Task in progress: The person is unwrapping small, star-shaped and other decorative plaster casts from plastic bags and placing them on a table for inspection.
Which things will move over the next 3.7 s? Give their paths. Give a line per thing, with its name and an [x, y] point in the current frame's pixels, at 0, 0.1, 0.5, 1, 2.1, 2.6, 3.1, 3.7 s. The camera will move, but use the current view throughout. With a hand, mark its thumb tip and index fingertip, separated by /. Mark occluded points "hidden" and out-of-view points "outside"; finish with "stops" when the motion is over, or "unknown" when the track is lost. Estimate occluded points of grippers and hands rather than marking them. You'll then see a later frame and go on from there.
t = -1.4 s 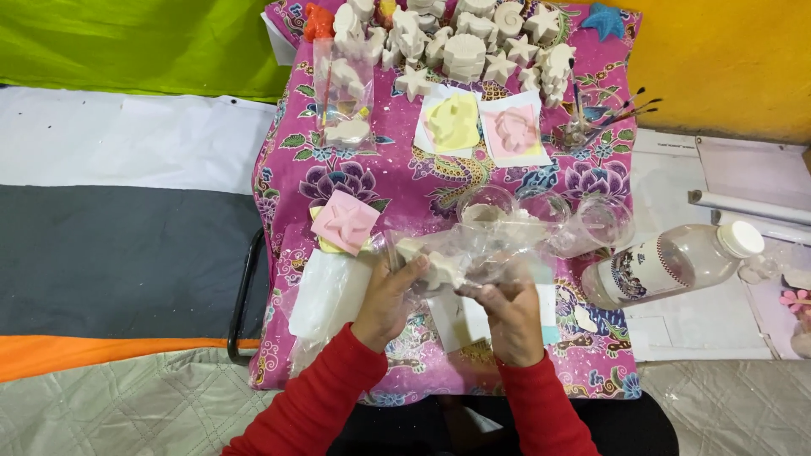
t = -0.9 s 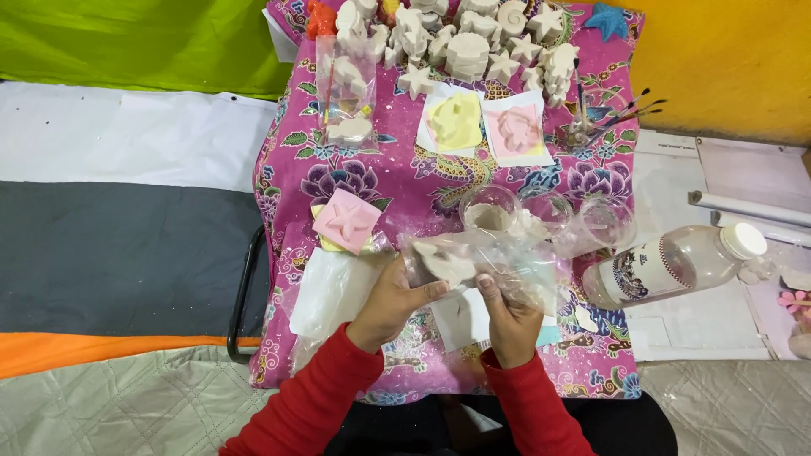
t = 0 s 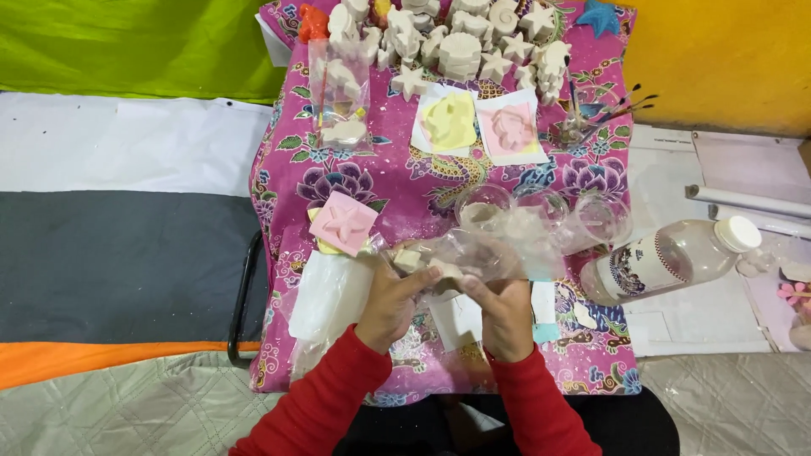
clear plastic bag with plaster casts: [463, 257] [461, 254] [458, 259] [463, 261] [466, 258] [468, 243] [457, 225] [464, 217]
left hand: [441, 268]/[428, 244] [442, 267]/[429, 245] [432, 265]/[425, 250] [429, 248]/[425, 250] [417, 256]/[421, 242] [423, 237]/[431, 227] [406, 229]/[414, 228] [407, 243]/[412, 232]
right hand: [456, 277]/[470, 254] [447, 282]/[461, 256] [452, 271]/[458, 273] [466, 257]/[475, 243] [509, 232]/[504, 221] [518, 212]/[518, 197] [479, 254]/[489, 233] [509, 231]/[518, 229]

